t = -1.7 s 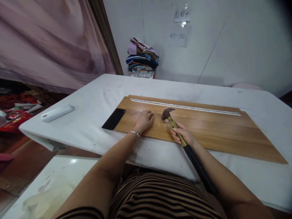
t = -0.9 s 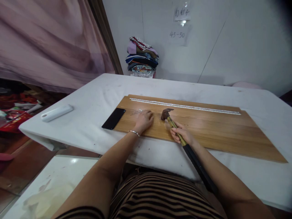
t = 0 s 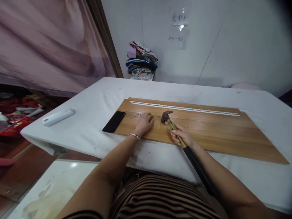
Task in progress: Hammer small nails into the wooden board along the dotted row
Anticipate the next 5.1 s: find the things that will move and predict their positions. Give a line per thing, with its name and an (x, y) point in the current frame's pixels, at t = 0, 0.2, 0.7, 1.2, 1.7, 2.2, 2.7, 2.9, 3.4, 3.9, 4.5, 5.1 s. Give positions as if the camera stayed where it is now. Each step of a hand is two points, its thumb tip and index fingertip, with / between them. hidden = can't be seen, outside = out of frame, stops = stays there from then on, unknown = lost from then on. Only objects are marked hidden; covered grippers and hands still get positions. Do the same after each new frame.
claw hammer with yellow and black handle: (183, 144) (183, 144) (183, 144) (183, 144) (183, 144) (184, 144) (183, 144) (183, 144) (182, 144) (175, 135) (140, 139) (140, 141)
left hand: (152, 119)/(154, 119) (152, 119)/(153, 119) (153, 119)/(154, 119) (152, 119)/(154, 119) (153, 119)/(154, 119) (153, 119)/(154, 119) (153, 119)/(154, 119) (153, 119)/(154, 119) (171, 120)/(171, 125) (173, 107)/(174, 113) (160, 113)/(160, 120) (161, 118)/(161, 125)
right hand: (172, 131)/(167, 123) (172, 131)/(168, 122) (172, 131)/(168, 122) (172, 131)/(168, 124) (172, 132)/(168, 125) (173, 131)/(169, 124) (172, 132)/(168, 124) (172, 131)/(168, 123) (172, 130)/(169, 120) (181, 124)/(176, 114) (162, 147)/(159, 148) (163, 147)/(158, 147)

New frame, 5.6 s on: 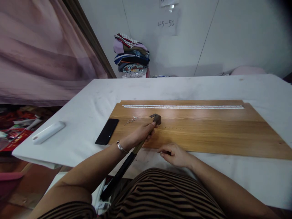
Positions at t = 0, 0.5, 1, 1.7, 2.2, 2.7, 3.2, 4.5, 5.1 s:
right hand: (161, 155)/(156, 155) (161, 155)/(156, 155) (161, 155)/(156, 155) (161, 155)/(156, 155) (161, 155)/(156, 155) (162, 155)/(157, 156) (162, 155)/(156, 155) (169, 151)/(161, 156) (174, 140)/(168, 144)

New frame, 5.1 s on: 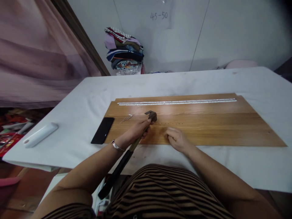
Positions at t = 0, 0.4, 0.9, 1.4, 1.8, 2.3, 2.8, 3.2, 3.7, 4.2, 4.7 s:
claw hammer with yellow and black handle: (132, 149) (132, 150) (132, 149) (132, 149) (132, 149) (132, 148) (133, 138) (162, 100) (183, 118) (182, 136) (181, 137)
left hand: (152, 119)/(153, 124) (151, 120)/(153, 126) (151, 118)/(153, 124) (151, 119)/(153, 125) (152, 119)/(153, 125) (152, 119)/(152, 125) (153, 109)/(154, 115) (157, 57)/(162, 68) (160, 101)/(161, 105) (135, 128)/(137, 128) (136, 128)/(138, 128)
right hand: (169, 135)/(164, 140) (166, 131)/(163, 130) (164, 131)/(172, 140) (166, 130)/(161, 127) (168, 129)/(163, 126) (167, 130)/(162, 129) (163, 129)/(160, 128) (160, 104)/(158, 99) (171, 110)/(174, 112) (169, 129)/(170, 130) (170, 131)/(171, 134)

